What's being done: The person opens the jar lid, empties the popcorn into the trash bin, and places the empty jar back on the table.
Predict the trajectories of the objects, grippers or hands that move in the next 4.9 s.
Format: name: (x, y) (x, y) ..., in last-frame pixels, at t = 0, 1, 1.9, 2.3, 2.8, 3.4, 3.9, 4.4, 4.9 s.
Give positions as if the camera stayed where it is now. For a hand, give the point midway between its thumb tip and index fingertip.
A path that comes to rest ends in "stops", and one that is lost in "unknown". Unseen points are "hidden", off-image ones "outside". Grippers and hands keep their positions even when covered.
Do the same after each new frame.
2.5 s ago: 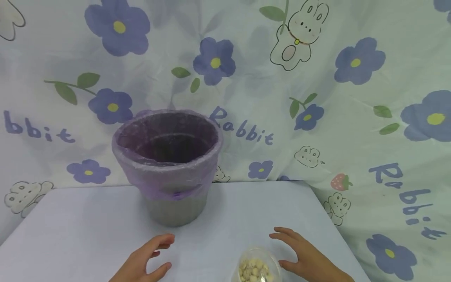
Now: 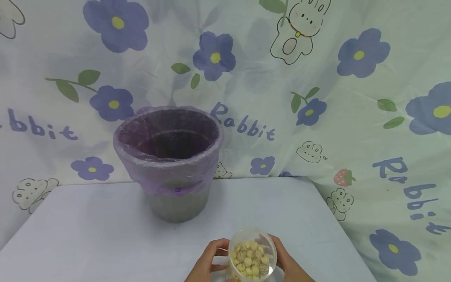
clear plastic jar: (250, 261) (239, 235) (228, 242) (227, 251) (227, 257) (232, 230) (234, 229) (231, 247) (233, 230)
clear round lid: (252, 254) (241, 225) (231, 228) (229, 240) (230, 248) (234, 220) (237, 218) (234, 236) (235, 219)
yellow popcorn: (250, 262) (237, 234) (227, 242) (226, 252) (226, 260) (231, 230) (234, 229) (230, 246) (232, 230)
left hand: (226, 258) (216, 235) (216, 233) (218, 238) (219, 242) (224, 219) (220, 217) (219, 234) (219, 220)
right hand: (253, 257) (234, 232) (224, 237) (220, 250) (219, 259) (226, 228) (230, 227) (225, 243) (227, 227)

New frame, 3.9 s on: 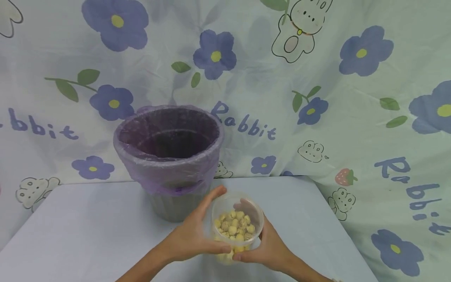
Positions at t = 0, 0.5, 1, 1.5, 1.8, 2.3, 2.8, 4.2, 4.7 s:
clear plastic jar: (235, 230) (231, 247) (233, 230) (228, 247) (231, 232) (228, 242) (230, 232) (229, 237) (230, 237)
clear round lid: (237, 218) (234, 236) (235, 219) (230, 237) (233, 222) (230, 230) (231, 221) stops
yellow popcorn: (234, 230) (230, 246) (232, 230) (227, 248) (231, 232) (227, 243) (230, 231) (229, 237) (229, 237)
left hand: (220, 217) (219, 234) (219, 221) (211, 230) (215, 223) (211, 228) (216, 222) stops
right hand: (230, 227) (225, 243) (227, 227) (223, 244) (226, 231) (223, 240) (226, 229) (223, 232) (224, 233)

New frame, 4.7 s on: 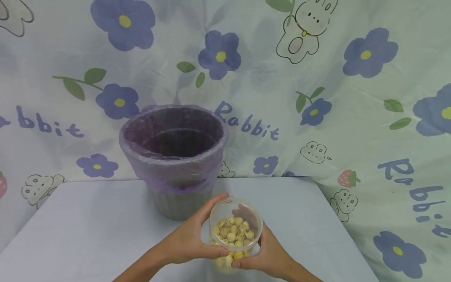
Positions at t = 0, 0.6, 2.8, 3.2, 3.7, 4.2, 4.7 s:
clear plastic jar: (233, 236) (235, 232) (252, 219) (254, 212) (258, 198) (262, 181) (260, 165)
clear round lid: (236, 222) (220, 210) (176, 273) (174, 277) stops
yellow popcorn: (233, 236) (235, 234) (250, 222) (253, 216) (256, 201) (260, 184) (259, 170)
left hand: (220, 221) (206, 211) (161, 274) (143, 238) (115, 185) (112, 146) (128, 122)
right hand: (228, 231) (231, 228) (246, 217) (249, 211) (253, 196) (256, 177) (256, 161)

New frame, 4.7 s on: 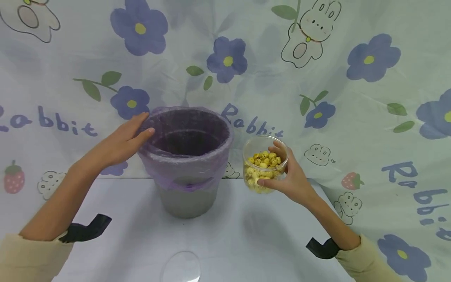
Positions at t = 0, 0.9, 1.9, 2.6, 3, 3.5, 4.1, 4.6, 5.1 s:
clear plastic jar: (264, 164) (264, 138) (238, 117) (233, 116) (232, 116) (230, 116) (229, 116) (224, 117) (224, 117)
yellow popcorn: (263, 168) (266, 142) (245, 121) (240, 120) (239, 120) (229, 124) (228, 122) stops
left hand: (140, 121) (151, 121) unknown
right hand: (260, 160) (258, 137) (234, 118) (228, 117) (226, 115) (224, 115) (224, 113) (219, 115) (219, 114)

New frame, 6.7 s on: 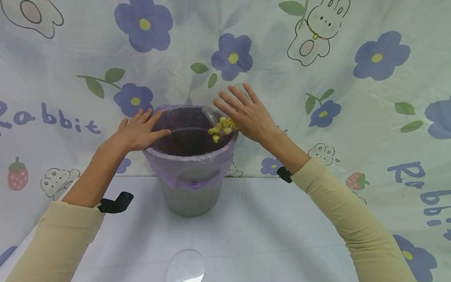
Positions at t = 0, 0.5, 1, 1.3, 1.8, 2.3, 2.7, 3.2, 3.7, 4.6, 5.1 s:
clear plastic jar: (224, 113) (221, 114) (227, 112) (239, 112) (266, 130) (293, 162) (302, 186) (313, 205) (313, 223) (315, 233) (315, 233)
yellow popcorn: (222, 128) (215, 142) hidden hidden hidden hidden hidden hidden hidden hidden hidden
right hand: (218, 108) (218, 116) (225, 110) (238, 114) (263, 132) (289, 163) (299, 186) (308, 206) (311, 222) (315, 235) (325, 224)

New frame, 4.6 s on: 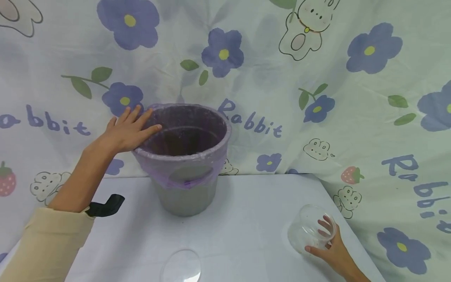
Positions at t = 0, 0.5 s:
right hand: (311, 232) (321, 220)

